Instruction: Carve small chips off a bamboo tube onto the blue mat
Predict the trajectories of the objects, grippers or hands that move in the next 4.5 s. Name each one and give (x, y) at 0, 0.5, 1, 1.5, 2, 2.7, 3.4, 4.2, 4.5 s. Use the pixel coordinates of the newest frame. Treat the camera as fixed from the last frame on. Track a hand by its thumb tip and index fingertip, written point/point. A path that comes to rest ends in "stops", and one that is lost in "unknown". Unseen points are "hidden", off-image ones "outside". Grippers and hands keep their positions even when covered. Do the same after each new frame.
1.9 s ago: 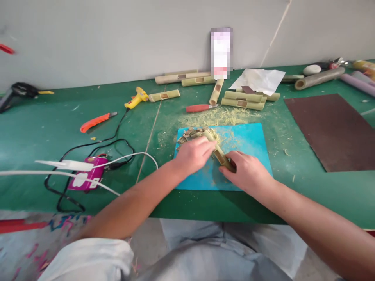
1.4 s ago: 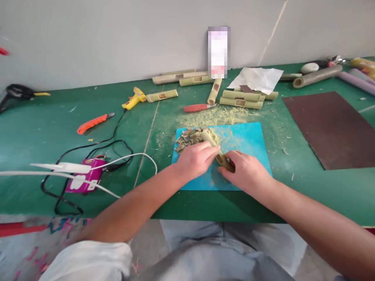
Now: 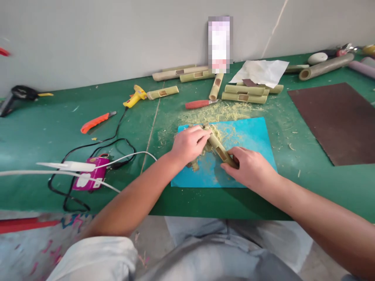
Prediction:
left hand: (214, 142)/(217, 140) (213, 140)/(214, 138) (213, 142)/(214, 139) (213, 145)/(215, 142) (211, 144)/(213, 140) (209, 139)/(212, 134) (214, 145)/(217, 140) (206, 135)/(210, 130) (213, 142)/(216, 138)
right hand: (225, 165)/(230, 163) (224, 166)/(229, 163) (223, 167)/(229, 163) (223, 168)/(229, 162) (223, 169)/(228, 162) (225, 163)/(226, 154) (224, 164)/(226, 157) stops

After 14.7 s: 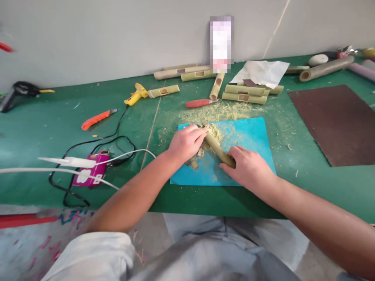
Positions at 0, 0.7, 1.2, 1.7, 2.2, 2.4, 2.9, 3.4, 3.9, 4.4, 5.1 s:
left hand: (211, 143)/(213, 138) (211, 143)/(213, 139) (212, 145)/(214, 140) (207, 137)/(210, 132) (208, 137)/(211, 132) (214, 143)/(216, 138) (214, 141)/(216, 136) (215, 142)/(217, 138) (210, 139)/(213, 134) (214, 140)/(216, 136) (216, 142)/(218, 138)
right hand: (225, 165)/(231, 163) (225, 166)/(231, 164) (224, 166)/(231, 164) (224, 163)/(230, 163) (227, 160)/(233, 160) (229, 159)/(234, 161) stops

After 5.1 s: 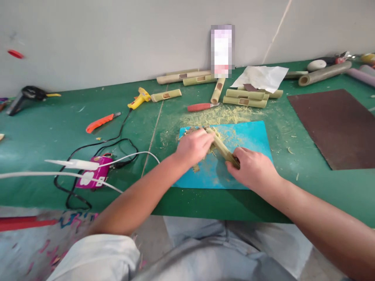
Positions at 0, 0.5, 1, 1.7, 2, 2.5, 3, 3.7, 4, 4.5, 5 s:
left hand: (216, 144)/(218, 140) (217, 146)/(218, 142) (213, 142)/(215, 140) (217, 148)/(217, 147) (218, 149)/(218, 147) (219, 149)/(219, 147) (220, 151)/(221, 148) (211, 136)/(212, 134) (220, 151)/(223, 149) (216, 143)/(217, 142) (217, 145)/(217, 143)

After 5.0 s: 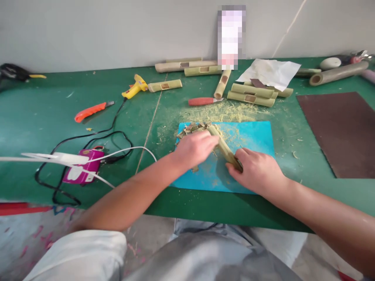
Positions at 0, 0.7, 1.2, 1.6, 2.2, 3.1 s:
left hand: (220, 145)/(220, 143) (213, 137)/(214, 134) (221, 145)/(221, 143) (222, 147)/(221, 147) (223, 148)/(223, 147) (220, 143)/(222, 141)

